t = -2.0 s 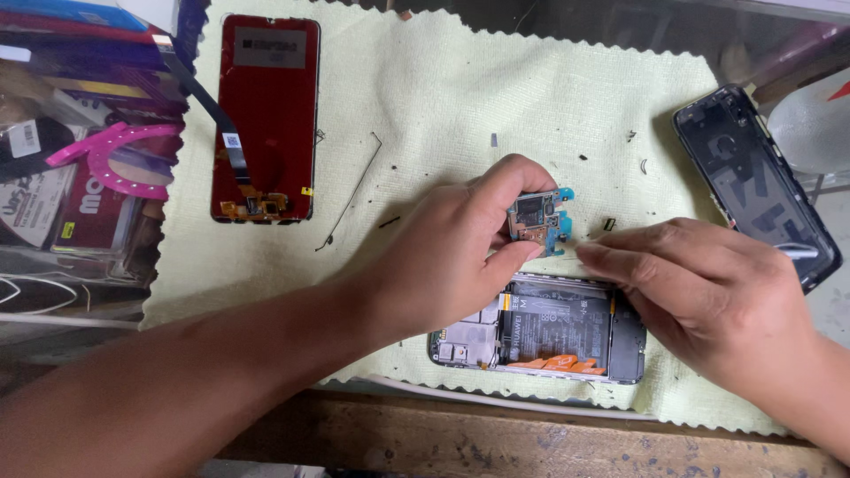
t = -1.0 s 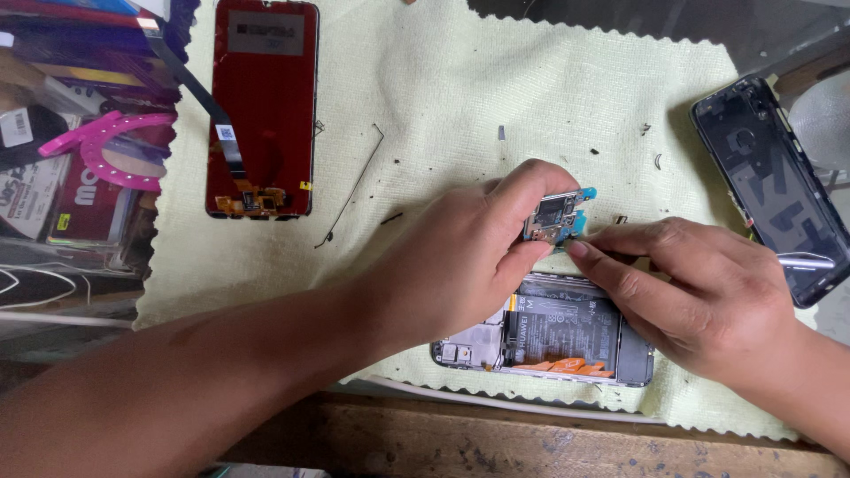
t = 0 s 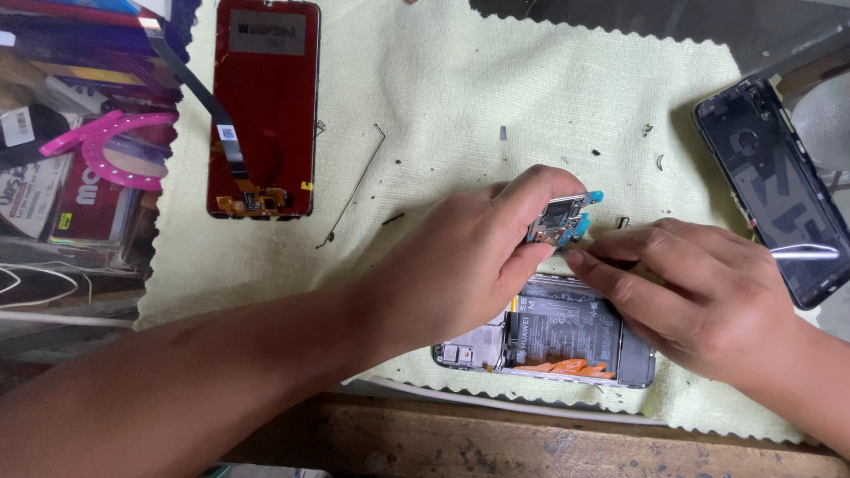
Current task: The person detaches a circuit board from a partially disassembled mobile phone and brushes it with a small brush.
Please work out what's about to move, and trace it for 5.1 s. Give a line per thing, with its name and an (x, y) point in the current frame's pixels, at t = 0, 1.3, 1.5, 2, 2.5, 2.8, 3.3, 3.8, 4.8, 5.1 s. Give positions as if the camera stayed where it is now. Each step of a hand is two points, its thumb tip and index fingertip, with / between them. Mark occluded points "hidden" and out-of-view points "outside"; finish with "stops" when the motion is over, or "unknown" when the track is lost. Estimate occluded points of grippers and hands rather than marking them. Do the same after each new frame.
blue-green phone circuit board: (562, 220) (562, 220) (561, 220) (558, 220) (550, 253) (551, 251) (546, 245) (549, 246) (550, 252) (549, 254)
slim silver metal tool: (707, 248) (697, 252) (697, 252) (699, 248) (721, 258) (716, 256) (702, 253) (699, 252) (709, 254) (698, 251)
left hand: (550, 251)/(570, 203) (557, 251)/(577, 200) (553, 250)/(571, 201) (553, 251)/(570, 200) (549, 262)/(523, 241) (560, 260)/(531, 235) (536, 259)/(537, 211) (552, 260)/(560, 214) (552, 265)/(560, 224) (556, 263)/(564, 225)
right hand: (597, 279)/(580, 260) (590, 270)/(585, 257) (595, 275)/(579, 256) (600, 272)/(585, 260) (618, 277)/(620, 259) (608, 275)/(623, 267) (592, 264)/(603, 252) (584, 264)/(598, 252) (603, 262)/(595, 254) (595, 265)/(600, 260)

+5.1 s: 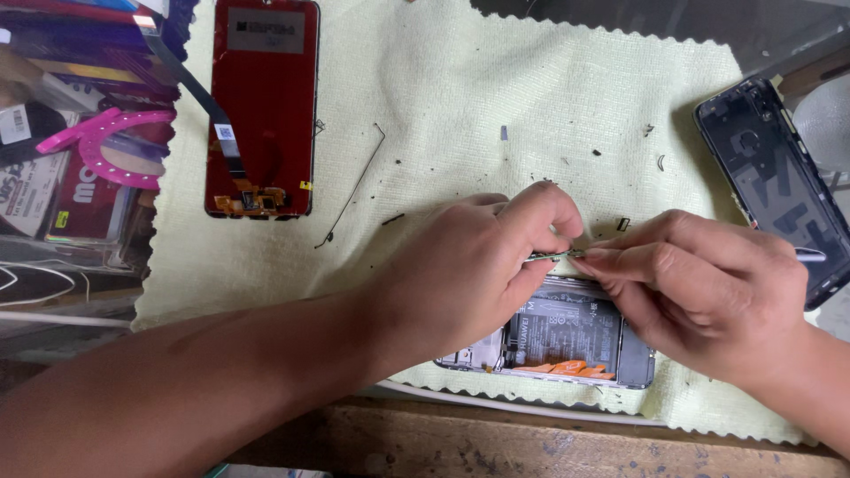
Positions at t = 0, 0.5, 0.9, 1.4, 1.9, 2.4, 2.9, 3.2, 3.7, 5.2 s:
blue-green phone circuit board: (551, 256) (552, 258) (552, 260) (558, 260) (550, 258) (550, 253) (549, 252) (551, 255) (549, 246) (533, 215)
slim silver metal tool: (704, 254) (710, 255) (703, 252) (701, 253) (698, 255) (721, 252) (681, 238) (688, 238) (694, 234) (666, 246)
left hand: (558, 266)/(567, 226) (553, 271)/(561, 234) (552, 269)/(566, 232) (555, 270)/(568, 230) (554, 265)/(563, 230) (562, 253)/(572, 216) (545, 257)/(565, 192) (539, 265)/(583, 173) (547, 256)/(583, 172) (539, 242)/(551, 158)
right hand: (598, 267)/(603, 262) (583, 267)/(600, 258) (581, 279)/(599, 264) (592, 284)/(600, 264) (592, 291)/(605, 277) (599, 289)/(620, 281) (580, 277)/(601, 275) (582, 272)/(585, 258) (588, 259)/(594, 245) (630, 266)/(661, 211)

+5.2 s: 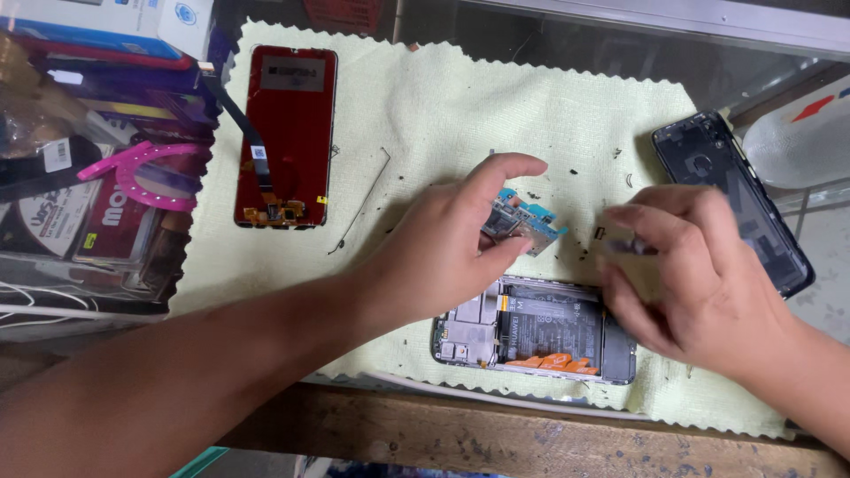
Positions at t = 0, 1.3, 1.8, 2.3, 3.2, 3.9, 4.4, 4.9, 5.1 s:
slim silver metal tool: (637, 246) (689, 278) hidden hidden hidden (668, 229) stops
left hand: (529, 246)/(536, 175) (532, 228)/(537, 201) (532, 232)/(534, 206) (530, 234)/(534, 207) (522, 247)/(529, 210) (537, 257)/(540, 217) (535, 258)/(540, 221) stops
right hand: (610, 267)/(629, 214) (662, 279)/(696, 278) outside/(492, 476) (483, 439)/(477, 429) (620, 234)/(602, 221) (600, 237)/(570, 227) (599, 239)/(571, 229) (581, 243)/(566, 230) (588, 241)/(573, 230)

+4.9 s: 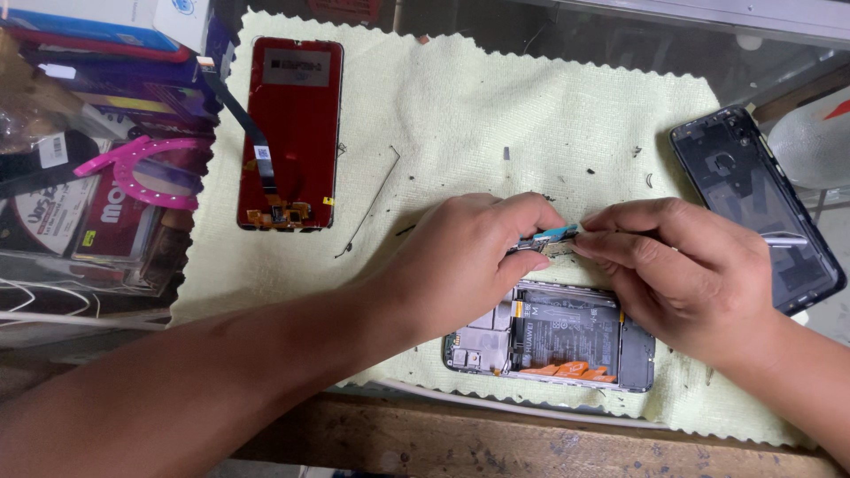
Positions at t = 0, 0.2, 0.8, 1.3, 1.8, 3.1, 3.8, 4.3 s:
blue-green phone circuit board: (547, 238) (549, 238) (548, 240) (549, 243) (548, 242) (562, 222) (564, 227) (567, 233)
slim silver metal tool: (693, 238) (696, 238) (694, 239) (692, 238) (693, 241) hidden (668, 247) (680, 245)
left hand: (551, 267)/(556, 227) (549, 267)/(551, 230) (552, 268)/(553, 233) (550, 268)/(552, 233) (550, 268)/(552, 232) (550, 250)/(586, 194) (551, 260)/(583, 201) (549, 262)/(590, 207)
right hand: (598, 251)/(584, 238) (605, 249)/(592, 238) (600, 252)/(582, 239) (612, 246)/(587, 238) (588, 255)/(584, 242) (595, 237)/(583, 228) (561, 262)/(571, 238) (571, 260)/(578, 243)

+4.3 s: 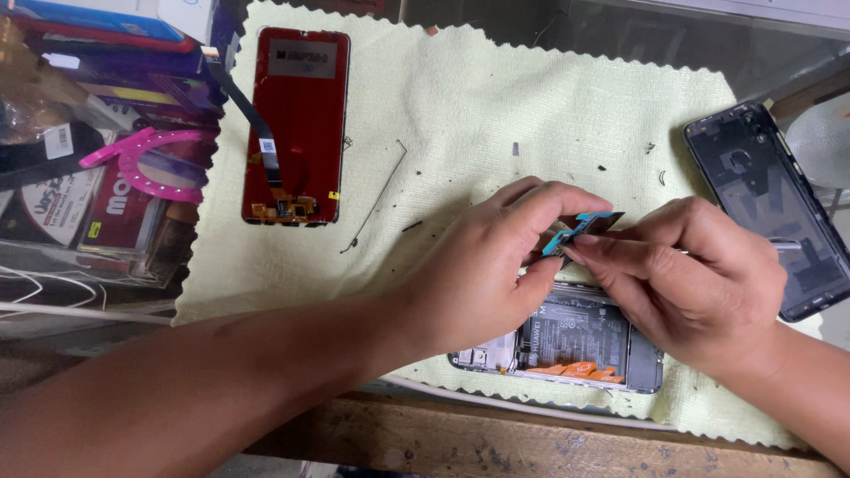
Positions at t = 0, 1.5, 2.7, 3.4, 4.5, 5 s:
blue-green phone circuit board: (579, 231) (561, 217) (554, 217) (572, 210) (554, 214) (547, 219)
slim silver metal tool: (697, 244) (712, 252) hidden (776, 222) hidden hidden
thin black adhesive strip: hidden (569, 248) (610, 258) (637, 292) (661, 171) (676, 193)
left hand: (561, 260)/(604, 204) (530, 241)/(604, 210) (521, 246)/(578, 217) (521, 248)/(564, 225) (522, 249)/(560, 177) (519, 249)/(556, 175)
right hand: (582, 258)/(590, 241) (587, 281)/(611, 274) (638, 301)/(684, 302) (631, 328)/(666, 285) (690, 221)/(684, 186) (699, 185)/(716, 191)

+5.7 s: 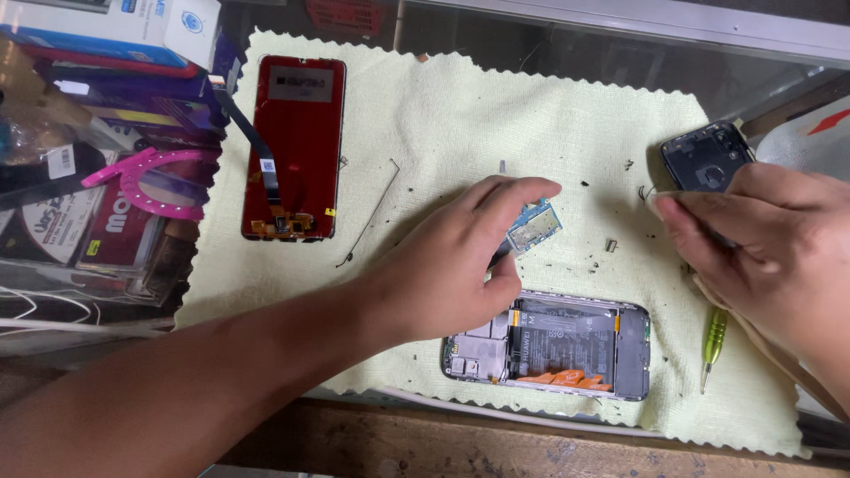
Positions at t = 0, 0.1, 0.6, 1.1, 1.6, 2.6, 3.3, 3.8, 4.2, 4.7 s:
blue-green phone circuit board: (531, 227) (530, 228) (534, 238) (539, 246) (541, 249) (575, 253) (574, 254) (548, 261) stops
slim silver metal tool: hidden hidden (731, 234) hidden hidden (682, 241) (689, 235) (635, 260) hidden hidden
thin black adhesive strip: (648, 195) (640, 210) (641, 234) (641, 234) hidden hidden hidden hidden hidden hidden
left hand: (502, 261)/(547, 187) (499, 262)/(550, 184) (500, 278)/(556, 193) (501, 278)/(570, 210) (505, 270)/(564, 163) (552, 279)/(566, 212) (541, 272)/(551, 250) (545, 275)/(544, 257) (541, 275)/(541, 253) (538, 273)/(539, 255)
right hand: (666, 209)/(675, 201) (658, 211)/(676, 200) (671, 211)/(705, 206) (725, 221)/(716, 145) (646, 230)/(626, 198) (636, 237)/(628, 232) (675, 240)/(656, 203) (606, 280)/(569, 253) (604, 274)/(567, 248) (597, 278)/(567, 250)

